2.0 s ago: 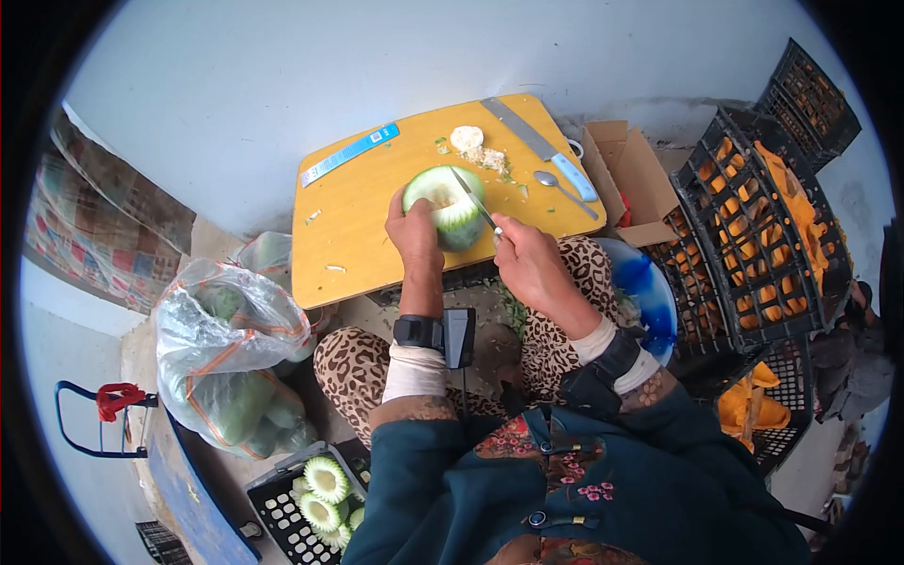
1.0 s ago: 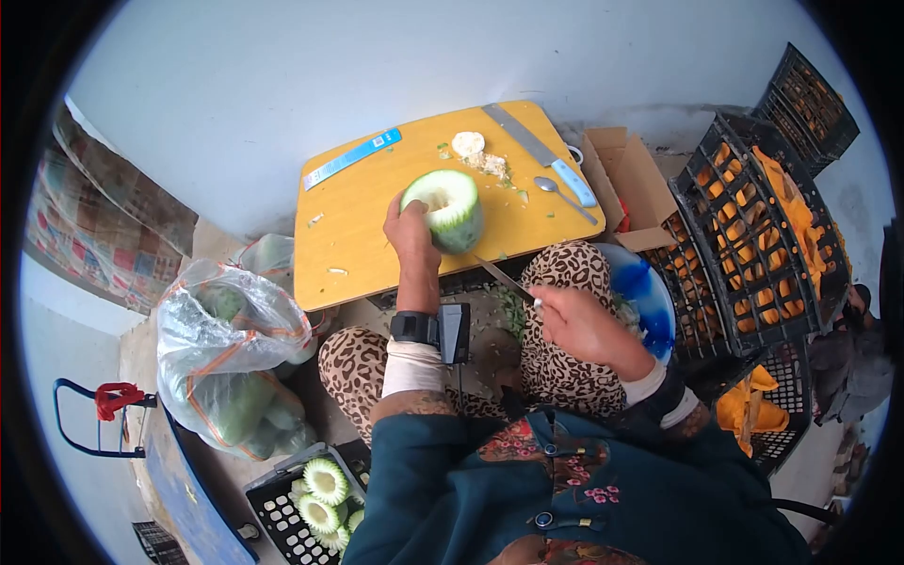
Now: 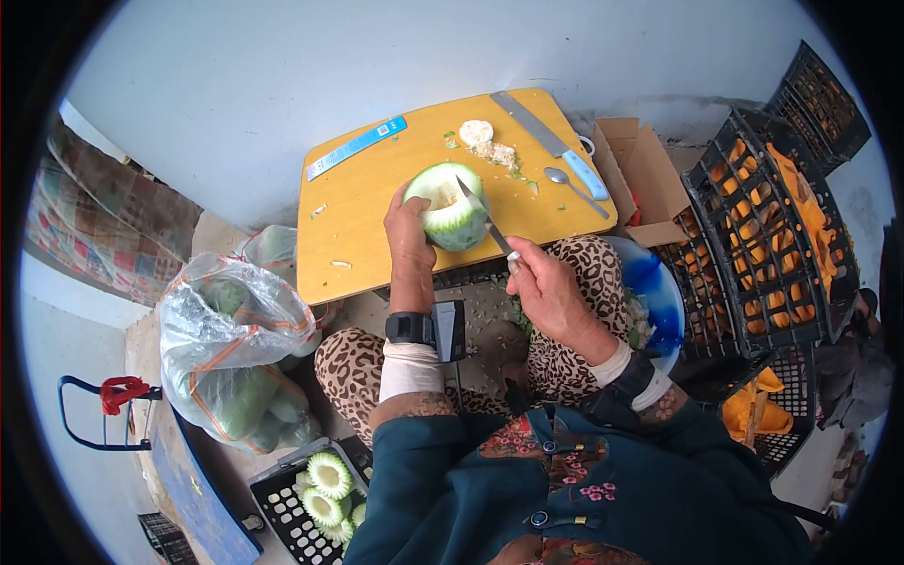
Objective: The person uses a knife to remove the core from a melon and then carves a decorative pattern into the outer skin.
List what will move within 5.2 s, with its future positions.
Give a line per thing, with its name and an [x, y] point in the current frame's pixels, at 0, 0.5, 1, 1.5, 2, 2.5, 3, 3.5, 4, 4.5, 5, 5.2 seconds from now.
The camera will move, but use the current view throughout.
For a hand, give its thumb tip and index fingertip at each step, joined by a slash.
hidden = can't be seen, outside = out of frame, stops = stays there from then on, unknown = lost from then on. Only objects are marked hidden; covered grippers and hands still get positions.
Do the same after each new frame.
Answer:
small pointed paring knife: [497, 234] [483, 218] [480, 215] [494, 234] [502, 261] [513, 264] [528, 271] [525, 243] [515, 240] [512, 237] [506, 235] [511, 242]
right hand: [515, 266]/[510, 242] [505, 252]/[500, 226] [497, 246]/[492, 225] [514, 267]/[505, 242] [520, 296]/[514, 272] [538, 294]/[529, 272] [557, 287]/[534, 275] [550, 276]/[535, 254] [538, 272]/[526, 247] [535, 271]/[527, 243] [527, 275]/[518, 237] [533, 281]/[521, 244]

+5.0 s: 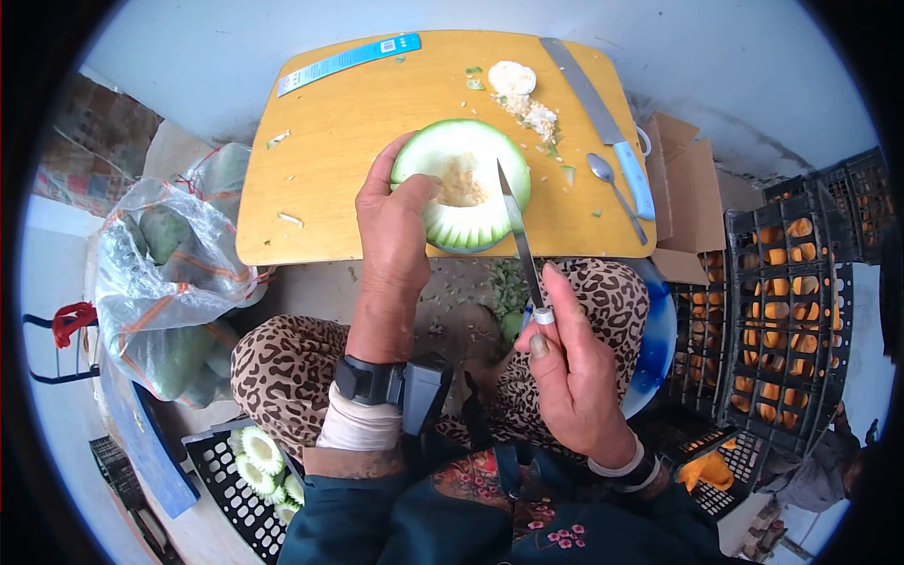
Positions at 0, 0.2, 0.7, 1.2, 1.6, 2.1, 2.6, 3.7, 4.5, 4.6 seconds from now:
hollowed green melon half: [460, 185] [458, 183] [473, 188] [461, 181] [463, 186] [447, 182] [441, 182] stops
small pointed paring knife: [530, 268] [534, 280] [528, 236] [533, 285] [538, 316] [537, 290] [522, 273] [510, 238] [497, 216] [497, 214]
left hand: [431, 181]/[421, 138] [429, 180]/[418, 138] [439, 184]/[430, 138] [430, 173]/[422, 134] [432, 178]/[428, 136] [412, 174]/[410, 137] [407, 176]/[409, 137] stops
right hand: [543, 339]/[548, 277] [548, 348]/[549, 289] [543, 304]/[542, 243] [552, 359]/[549, 295] [557, 392]/[555, 329] [555, 365]/[556, 300] [540, 343]/[536, 283] [527, 318]/[526, 249] [520, 287]/[515, 222] [518, 285]/[513, 221]

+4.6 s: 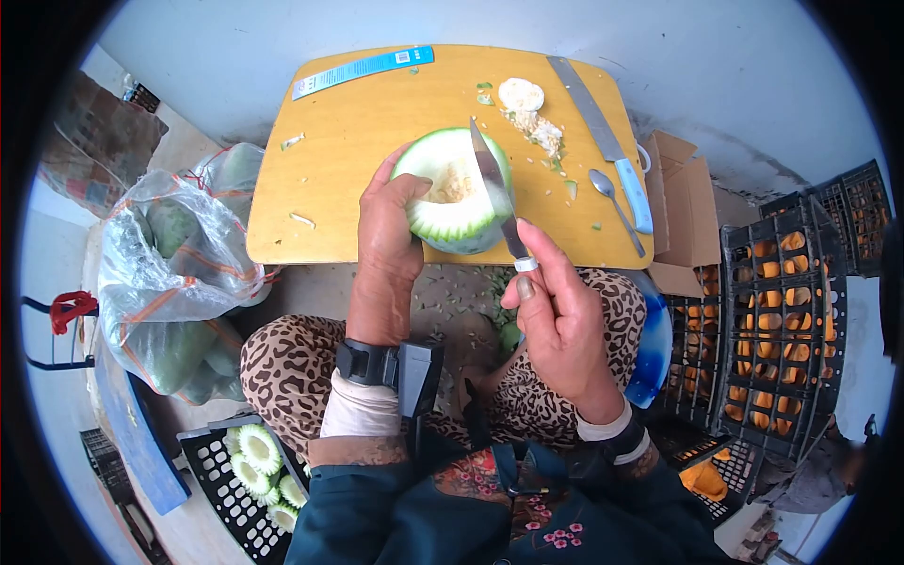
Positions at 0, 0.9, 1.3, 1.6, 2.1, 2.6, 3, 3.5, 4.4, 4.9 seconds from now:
hollowed green melon half: [452, 189] [459, 190] [459, 192] [454, 187] [463, 189] [463, 187] [465, 187] [465, 187] [470, 188] [473, 191]
small pointed paring knife: [510, 222] [510, 216] [505, 235] [510, 272] [548, 267] [586, 280] [534, 273] [528, 273] [515, 231] [518, 269]
left hand: [422, 184]/[425, 146] [428, 179]/[430, 144] [428, 180]/[431, 146] [418, 178]/[422, 145] [436, 178]/[433, 143] [436, 179]/[428, 145] [438, 180]/[428, 144] [438, 179]/[429, 143] [443, 181]/[435, 144] [445, 181]/[438, 145]
right hand: [527, 289]/[524, 229] [521, 288]/[527, 223] [516, 304]/[520, 242] [523, 331]/[522, 279] [552, 336]/[555, 288] [573, 335]/[588, 294] [541, 334]/[548, 284] [539, 336]/[542, 286] [523, 301]/[530, 239] [523, 344]/[538, 279]

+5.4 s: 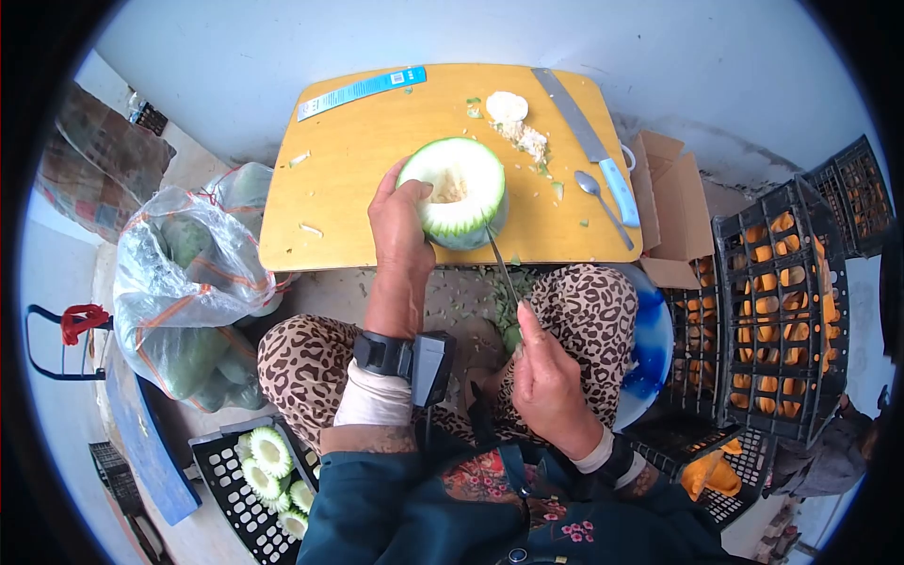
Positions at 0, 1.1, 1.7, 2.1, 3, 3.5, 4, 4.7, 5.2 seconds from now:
small pointed paring knife: [511, 292] [503, 265] [513, 297] [519, 316] [508, 275] [521, 285] [525, 298] [510, 275] [522, 264]
right hand: [523, 355]/[527, 303] [520, 323]/[518, 276] [531, 347]/[526, 303] [539, 362]/[531, 324] [524, 332]/[523, 288] [536, 342]/[535, 293] [543, 357]/[541, 311] [530, 330]/[526, 285] [539, 326]/[536, 275]

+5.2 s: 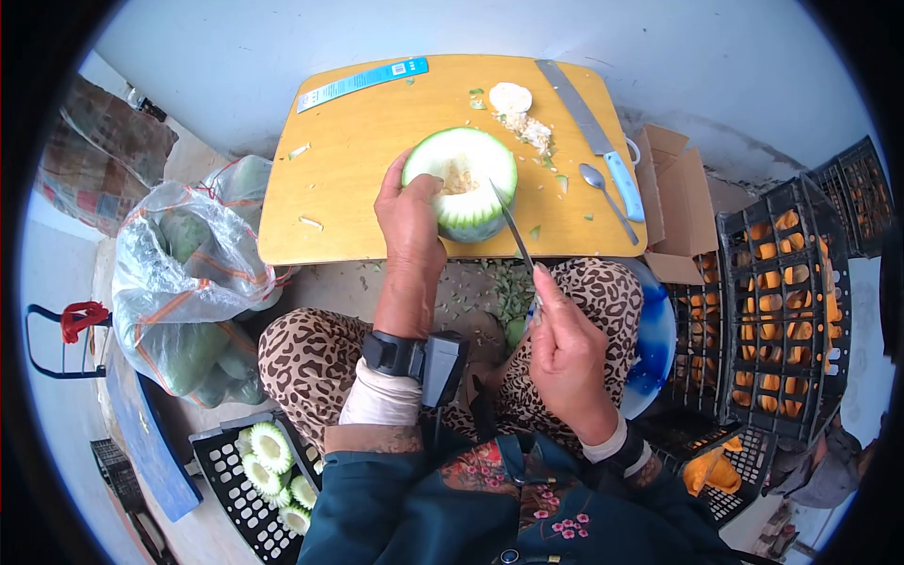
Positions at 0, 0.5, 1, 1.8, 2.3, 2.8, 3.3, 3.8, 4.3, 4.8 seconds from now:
small pointed paring knife: [527, 258] [549, 284] [515, 245] [510, 247] [509, 245] [517, 219] [522, 282] [539, 294] [515, 258] [513, 260]
right hand: [544, 322]/[542, 269] [558, 335]/[561, 291] [529, 309]/[531, 260] [522, 309]/[524, 258] [521, 308]/[521, 257] [529, 286]/[529, 234] [540, 344]/[536, 291] [560, 357]/[555, 306] [537, 314]/[531, 268] [532, 324]/[529, 271]

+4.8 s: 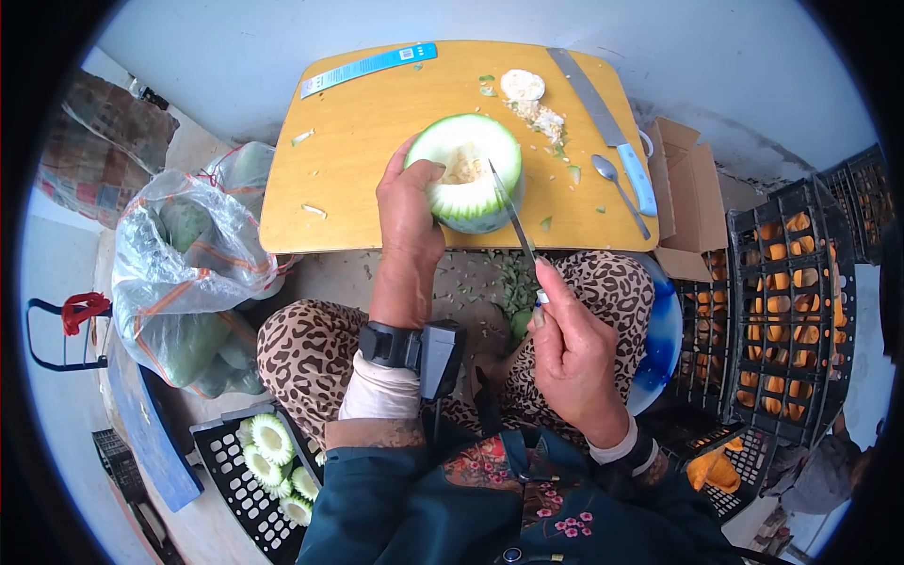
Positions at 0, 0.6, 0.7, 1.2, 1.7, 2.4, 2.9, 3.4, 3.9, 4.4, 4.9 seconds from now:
hollowed green melon half: [463, 172] [465, 172] [465, 172] [465, 171] [466, 171] [465, 172] [466, 172] [464, 172] [469, 176] [481, 175] [493, 173]
small pointed paring knife: [527, 253] [525, 245] [521, 239] [519, 239] [519, 312] [522, 283] [533, 255] [504, 321] [548, 249] [546, 255] [552, 240]
left hand: [436, 169]/[431, 134] [437, 169]/[429, 135] [437, 169]/[428, 136] [436, 169]/[428, 135] [436, 168]/[432, 134] [436, 168]/[431, 134] [437, 168]/[430, 135] [435, 170]/[431, 135] [439, 167]/[444, 132] [453, 164]/[449, 130] [469, 153]/[476, 123]
right hand: [545, 320]/[544, 266] [545, 306]/[538, 256] [542, 303]/[535, 253] [537, 303]/[536, 250] [550, 349]/[535, 306] [540, 337]/[530, 292] [546, 320]/[547, 272] [527, 357]/[513, 316] [558, 313]/[566, 264] [537, 325]/[551, 275] [550, 308]/[559, 264]

